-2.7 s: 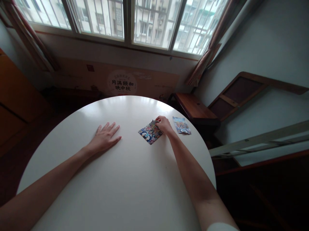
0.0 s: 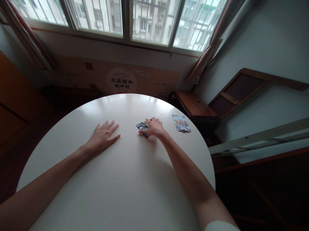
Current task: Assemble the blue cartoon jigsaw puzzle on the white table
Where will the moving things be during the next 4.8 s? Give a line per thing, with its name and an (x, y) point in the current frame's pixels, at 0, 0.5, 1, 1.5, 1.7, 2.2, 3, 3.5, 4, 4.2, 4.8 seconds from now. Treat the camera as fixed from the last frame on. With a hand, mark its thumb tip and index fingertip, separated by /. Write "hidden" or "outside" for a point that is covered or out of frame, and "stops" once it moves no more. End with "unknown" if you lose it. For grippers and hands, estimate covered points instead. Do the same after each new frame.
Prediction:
right hand: (139, 132)/(145, 122) (143, 131)/(144, 129) (142, 129)/(145, 128) (144, 132)/(145, 127) (145, 132)/(145, 126) (145, 131)/(145, 120) (145, 124)/(145, 119) (147, 129)/(146, 123) (142, 134)/(139, 120) (142, 129)/(140, 123) (147, 125)/(145, 121)

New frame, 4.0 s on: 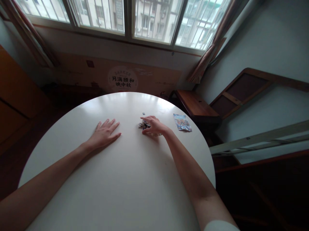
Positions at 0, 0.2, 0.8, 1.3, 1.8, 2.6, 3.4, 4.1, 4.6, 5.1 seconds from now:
right hand: (142, 133)/(140, 119) (143, 128)/(141, 122) (147, 124)/(145, 120) (153, 132)/(148, 123) (152, 128)/(147, 122) (152, 127)/(145, 122) (146, 126)/(146, 121) (149, 123)/(147, 119) (155, 131)/(153, 122) (148, 131)/(145, 126)

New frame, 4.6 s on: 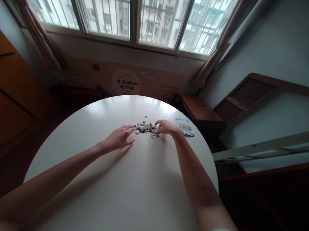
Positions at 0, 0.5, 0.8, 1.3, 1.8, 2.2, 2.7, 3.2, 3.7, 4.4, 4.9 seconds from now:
left hand: (134, 139)/(137, 129) (143, 130)/(145, 127) (143, 130)/(144, 126) (142, 131)/(144, 126) (142, 132)/(146, 126) (143, 133)/(146, 129) (144, 133)/(146, 131) (144, 129)/(144, 125) (140, 124)/(140, 125) (142, 127)/(142, 126) (136, 122)/(138, 121)
right hand: (157, 134)/(155, 125) (150, 134)/(148, 130) (152, 131)/(150, 130) (145, 135)/(143, 126) (147, 134)/(144, 126) (147, 135)/(144, 127) (149, 130)/(145, 126) (147, 127)/(142, 121) (147, 125)/(144, 124) (142, 127)/(142, 125) (140, 135)/(138, 123)

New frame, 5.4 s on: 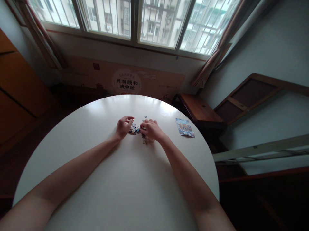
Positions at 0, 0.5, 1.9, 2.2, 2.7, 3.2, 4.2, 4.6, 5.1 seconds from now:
blue cartoon jigsaw puzzle pieces: (137, 130) (138, 131) (146, 133) (146, 133) (144, 132) stops
left hand: (132, 120)/(134, 118) (131, 119)/(133, 119) (134, 130)/(136, 128) (135, 129)/(138, 130) (141, 127)/(143, 120) (140, 125)/(141, 122) (143, 135)/(147, 126) (135, 131)/(135, 126) (135, 136)/(134, 130)
right hand: (139, 131)/(139, 128) (136, 133)/(134, 131) (149, 127)/(147, 124) (150, 125)/(147, 123) (146, 142)/(143, 124) (145, 126)/(143, 125) (148, 130)/(145, 129) (158, 140)/(153, 129) (153, 128)/(153, 126)

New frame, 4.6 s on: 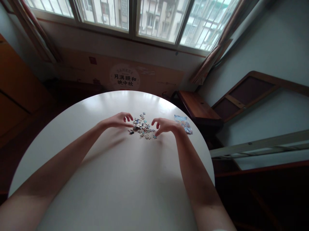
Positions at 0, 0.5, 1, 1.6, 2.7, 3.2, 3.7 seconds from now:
blue cartoon jigsaw puzzle pieces: (141, 127) (142, 127) (142, 124) (143, 125) (116, 123) (96, 122) (83, 121)
light blue printed puzzle pouch: (183, 124) (183, 124) (183, 124) (183, 124) (183, 124) (183, 124) (174, 118)
left hand: (133, 127)/(133, 122) (133, 132)/(132, 127) (148, 143)/(153, 131) (147, 132)/(144, 116) (123, 125)/(125, 122) (103, 122)/(105, 116) (108, 122)/(112, 117)
right hand: (156, 136)/(151, 126) (151, 125)/(152, 122) (154, 120)/(150, 112) (149, 119)/(144, 111) (154, 117)/(150, 115) (165, 118)/(163, 113) (166, 119)/(167, 117)

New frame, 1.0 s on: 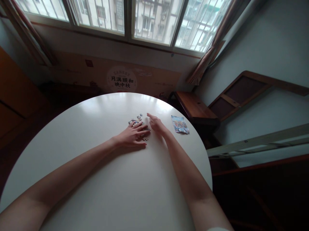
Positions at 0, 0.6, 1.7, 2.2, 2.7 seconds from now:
blue cartoon jigsaw puzzle pieces: (139, 126) (140, 127) (113, 126) (92, 125) (79, 124)
light blue printed puzzle pouch: (180, 124) (180, 124) (180, 124) (180, 124) (171, 118)
left hand: (145, 145)/(150, 132) (145, 134)/(141, 118) (120, 127)/(122, 124) (100, 124)/(102, 119) (105, 125)/(109, 119)
right hand: (151, 121)/(147, 113) (146, 121)/(141, 112) (151, 118)/(147, 116) (162, 119)/(160, 113) (163, 120)/(164, 118)

